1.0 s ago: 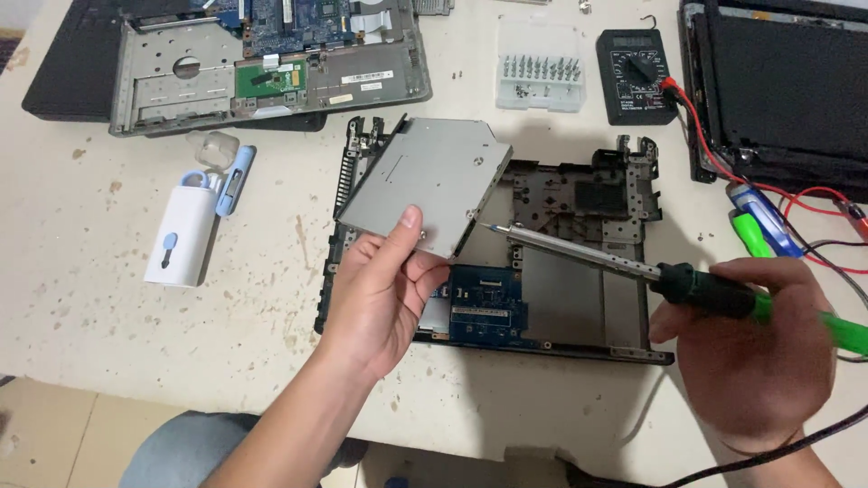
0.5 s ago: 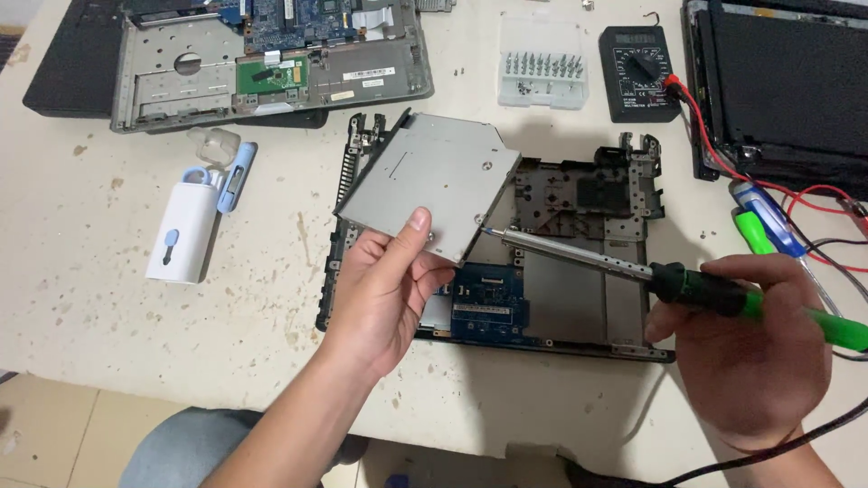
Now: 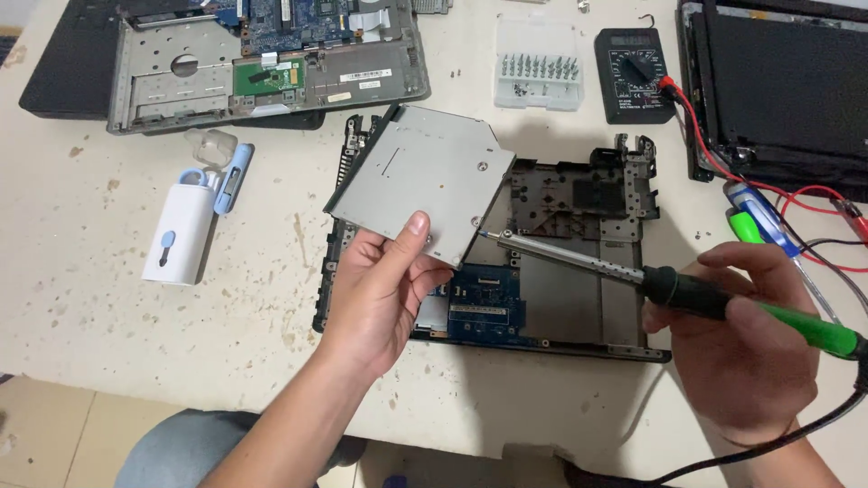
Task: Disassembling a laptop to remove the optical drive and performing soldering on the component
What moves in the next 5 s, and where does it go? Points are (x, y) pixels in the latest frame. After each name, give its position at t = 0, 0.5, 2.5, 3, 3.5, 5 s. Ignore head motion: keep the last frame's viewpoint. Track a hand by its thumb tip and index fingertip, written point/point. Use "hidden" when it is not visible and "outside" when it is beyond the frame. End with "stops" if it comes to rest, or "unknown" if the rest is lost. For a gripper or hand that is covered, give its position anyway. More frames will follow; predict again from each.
silver laptop optical drive: (423, 183) (410, 178) (405, 182) (407, 180) (423, 180) (441, 174)
green and black soldering iron: (662, 286) (645, 277) hidden hidden hidden (646, 281)
left hand: (420, 220)/(391, 251) (414, 217)/(382, 247) (405, 222)/(403, 234) (409, 217)/(406, 232) (415, 210)/(399, 256) (438, 218)/(415, 240)
right hand: (732, 313)/(712, 263) (709, 316)/(694, 275) unknown

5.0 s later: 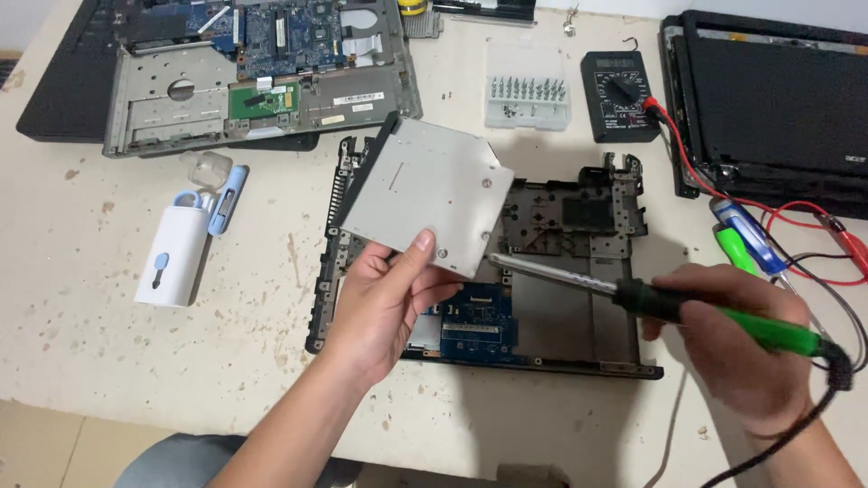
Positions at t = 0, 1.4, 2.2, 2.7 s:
green and black soldering iron: (632, 296) (640, 313) (633, 313) (631, 312)
right hand: (689, 309)/(666, 284) (708, 305)/(676, 309) (695, 311)/(664, 305) (692, 308)/(666, 305)

